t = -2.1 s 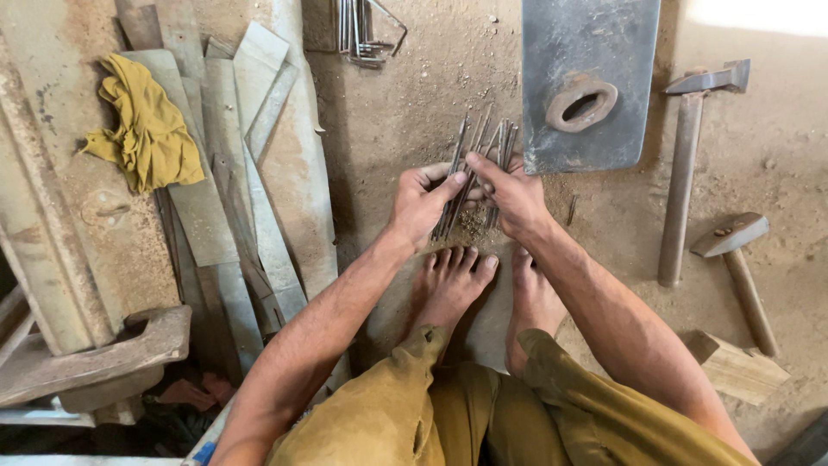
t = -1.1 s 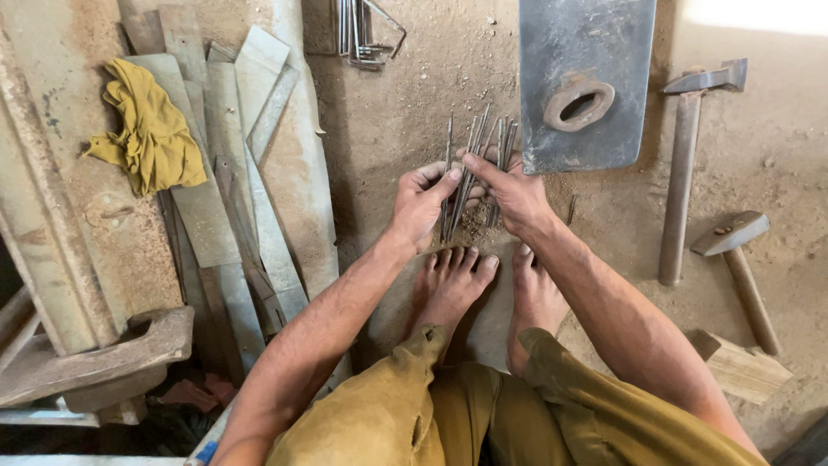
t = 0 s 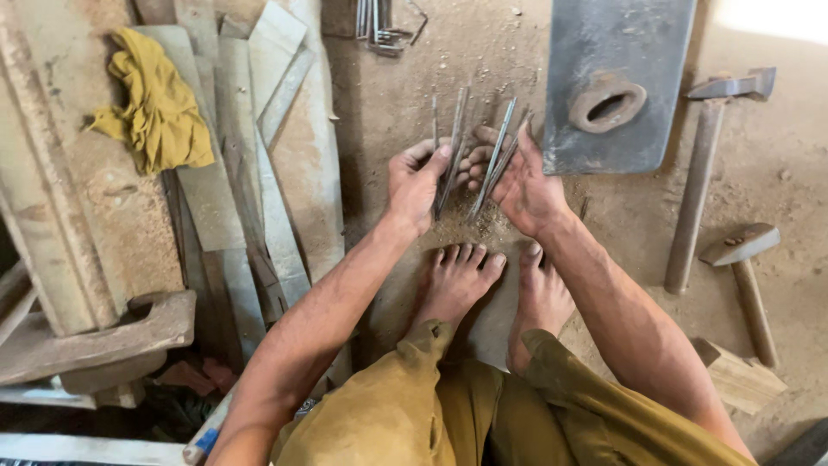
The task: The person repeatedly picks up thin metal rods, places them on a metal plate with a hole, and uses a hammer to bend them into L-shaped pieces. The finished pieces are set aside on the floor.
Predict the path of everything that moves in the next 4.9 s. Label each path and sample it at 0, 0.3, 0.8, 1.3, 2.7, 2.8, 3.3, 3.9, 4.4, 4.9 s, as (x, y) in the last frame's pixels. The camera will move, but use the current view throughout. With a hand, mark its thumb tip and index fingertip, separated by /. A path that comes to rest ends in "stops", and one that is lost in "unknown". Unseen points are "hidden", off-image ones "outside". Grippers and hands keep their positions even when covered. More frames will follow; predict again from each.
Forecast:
long-handled cross-peen hammer: (700, 166) (700, 166) (700, 166) (700, 166) (659, 225) (648, 217) (618, 195) (700, 298) (740, 250) (628, 203)
bunch of straight thin metal rods: (479, 158) (475, 149) (500, 145) stops
thin metal rod: (435, 140) (453, 142) (408, 107) (624, 8) (580, 43) (581, 42) (583, 36) (590, 42) (596, 41) (600, 38)
left hand: (446, 147)/(456, 144) (461, 152)/(468, 148) (417, 104)/(430, 93) (630, 4)/outside (593, 20)/outside (596, 16)/outside (598, 13)/outside (602, 18)/outside (615, 19)/(593, 2) (617, 23)/(594, 12)
right hand: (528, 129)/(479, 136) (474, 136)/(477, 146) (475, 159)/(515, 104) (596, 179)/(606, 166) (632, 289)/(632, 293) (631, 285)/(626, 286) (628, 274)/(632, 276) (626, 283)/(639, 290) (665, 292)/(649, 291) (624, 267)/(626, 281)

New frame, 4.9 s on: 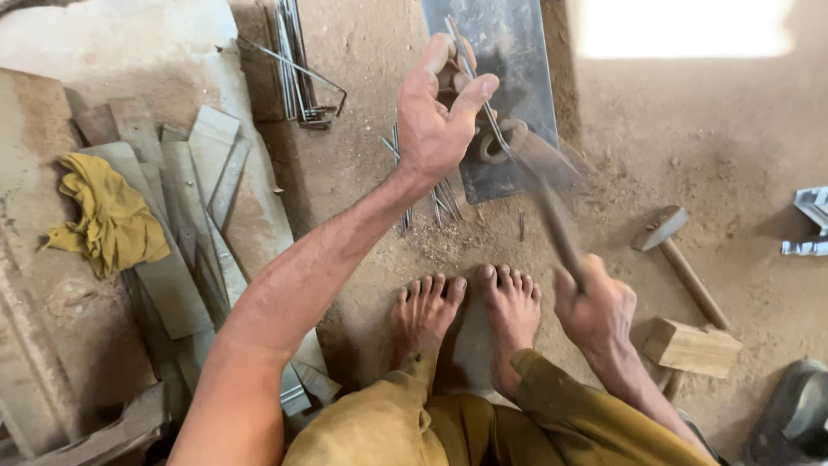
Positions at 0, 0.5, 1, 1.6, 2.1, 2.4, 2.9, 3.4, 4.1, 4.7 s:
long-handled cross-peen hammer: (552, 214) (677, 295) (547, 204) (638, 305) (562, 196) (617, 188) (543, 136) (557, 127) (629, 194) (577, 148)
thin metal rod: (481, 91) (486, 100) (487, 102) (491, 108) (491, 107) (479, 52) (480, 21) (484, 16) (402, 97) (464, 6)
left hand: (491, 77)/(471, 72) (499, 83)/(475, 83) (499, 87)/(482, 89) (506, 98)/(480, 80) (507, 97)/(493, 87) (479, 22)/(461, 18) outside outside (398, 95)/(402, 76) outside
right hand: (564, 269)/(572, 282) (592, 302)/(589, 302) (577, 274)/(585, 286) (582, 287)/(583, 279) (565, 259)/(577, 271) (607, 264)/(619, 268) (541, 226)/(570, 183) (552, 224)/(585, 182) (603, 264)/(636, 245) (566, 239)/(598, 204)

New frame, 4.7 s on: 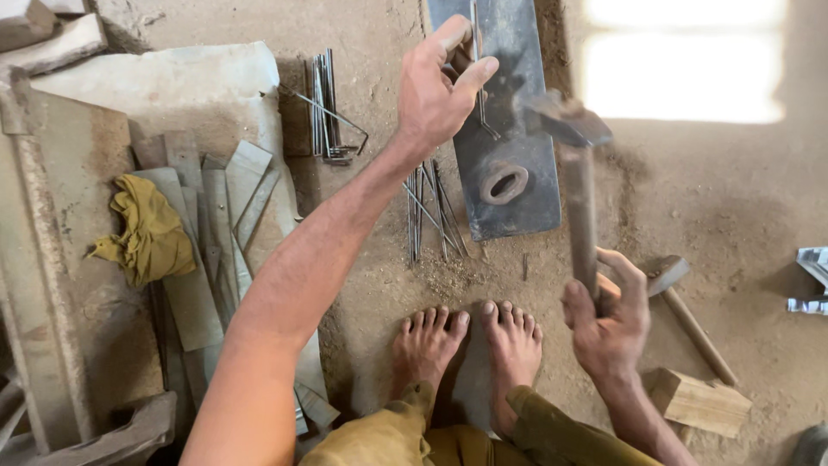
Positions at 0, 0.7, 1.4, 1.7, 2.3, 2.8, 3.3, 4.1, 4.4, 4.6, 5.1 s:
long-handled cross-peen hammer: (580, 197) (622, 168) (641, 179) (601, 218) (601, 218) (601, 218) (601, 218) (634, 265) (575, 259) (554, 247) (711, 388)
thin metal rod: (479, 71) (469, 71) (384, 94) (357, 101) stops
small bundle of shiny metal rods: hidden hidden hidden hidden (443, 207) (443, 210) (476, 105) (483, 138) stops
left hand: (490, 59)/(468, 62) (482, 64)/(471, 44) (376, 106)/(354, 113) (429, 218)/(426, 209) (408, 215)/(410, 215) (450, 197)/(452, 187) (488, 106)/(493, 95) (490, 132)/(488, 115) (492, 129)/(490, 114) stops
right hand: (570, 281)/(601, 250) (606, 275)/(634, 245) (639, 239)/(652, 237) (480, 272)/(492, 255) (457, 244)/(465, 239) (471, 270)/(471, 253) (548, 262)/(552, 250) (621, 327)/(642, 312) (572, 320)/(570, 327) (563, 309)/(574, 322) (583, 324)/(581, 327)

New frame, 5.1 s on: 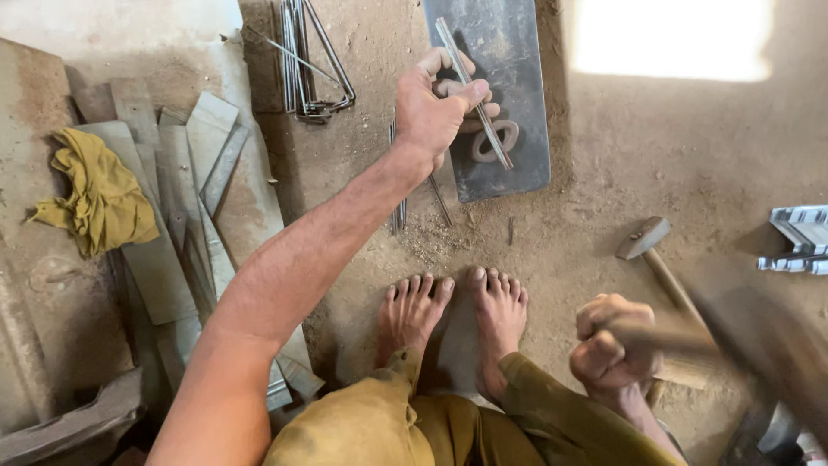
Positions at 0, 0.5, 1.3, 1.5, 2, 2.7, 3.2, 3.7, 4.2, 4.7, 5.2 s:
long-handled cross-peen hammer: (692, 343) (539, 205) (671, 261) (539, 206) (689, 315) (686, 364) (558, 195) (685, 357) (543, 209) (584, 199) (597, 189)
small bundle of shiny metal rods: (474, 93) (471, 90) (474, 95) (470, 86) (477, 94) (481, 101) (483, 104) (486, 108) (486, 107) (487, 106) (486, 28)
left hand: (482, 83)/(476, 72) (482, 84)/(476, 75) (485, 85)/(471, 79) (483, 91)/(469, 87) (488, 89)/(474, 85) (492, 97)/(476, 97) (498, 101)/(480, 103) (498, 110)/(472, 89) (503, 111)/(490, 108) (501, 105)/(484, 109) (496, 14)/(482, 6)
right hand: (569, 287)/(566, 290) (566, 277)/(576, 288) (592, 289)/(595, 291) (570, 278)/(579, 287) (580, 298)/(591, 298) (597, 302)/(594, 304) (565, 264)/(581, 281) (606, 303)/(598, 296) (561, 269)/(578, 281) (577, 260)/(587, 274) (576, 256)/(613, 236)

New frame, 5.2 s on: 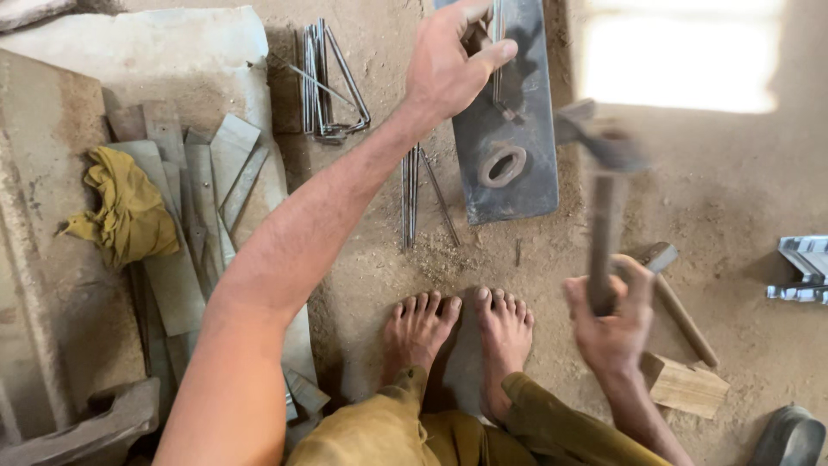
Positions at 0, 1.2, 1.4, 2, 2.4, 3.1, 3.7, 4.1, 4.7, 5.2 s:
long-handled cross-peen hammer: (604, 214) (572, 183) (613, 235) (607, 241) (607, 241) (607, 241) (598, 235) (615, 251) (544, 151) (590, 187)
small bundle of shiny metal rods: (498, 58) (497, 66) (458, 87) (509, 262) (484, 265) (494, 264) (465, 43) (477, 84) (473, 77) (471, 65)
left hand: (508, 46)/(495, 38) (511, 52)/(492, 47) (471, 89)/(462, 80) (514, 246)/(506, 251) (486, 242)/(489, 210) (469, 230)/(475, 206) (483, 49)/(486, 47) (495, 83)/(495, 71) (490, 83)/(494, 65) (478, 60)/(480, 52)
right hand: (583, 279)/(621, 260) (567, 270)/(593, 241) (603, 291)/(629, 276) (525, 295)/(482, 305) (477, 309)/(480, 310) (489, 304)/(483, 318) (572, 229)/(594, 204) (604, 281)/(616, 266) (548, 207)/(564, 161) (583, 235)/(601, 191)

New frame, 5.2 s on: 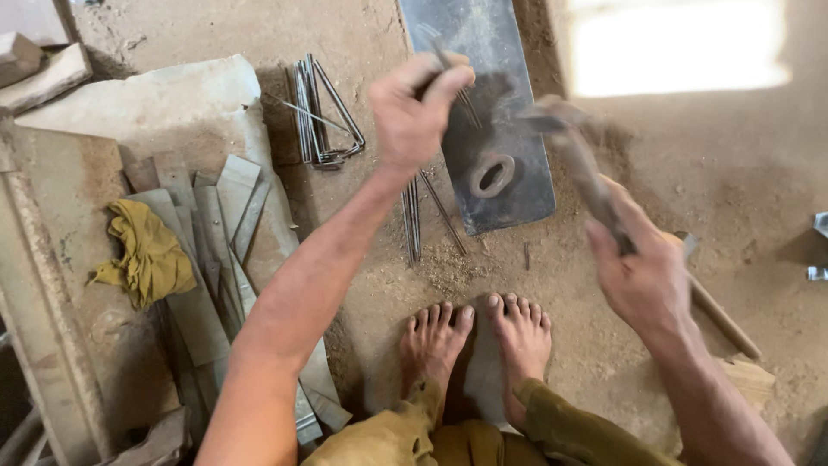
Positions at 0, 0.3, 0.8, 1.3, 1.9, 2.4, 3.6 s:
long-handled cross-peen hammer: (589, 184) (618, 238) (632, 246) (617, 242) (612, 255) (577, 247) (561, 233)
small bundle of shiny metal rods: (453, 78) (438, 126) (484, 243) (466, 130) (465, 147) (470, 146) (477, 143)
left hand: (459, 73)/(461, 64) (455, 131)/(462, 135) (473, 224)/(480, 176) (487, 142)/(495, 126) (455, 121)/(457, 109) (460, 122)/(462, 112) (468, 116)/(471, 115)
right hand: (589, 232)/(603, 185) (612, 256)/(620, 231) (491, 278)/(485, 287) (558, 220)/(580, 185) (608, 268)/(623, 255) (586, 291)/(589, 298) (586, 272)/(594, 288)

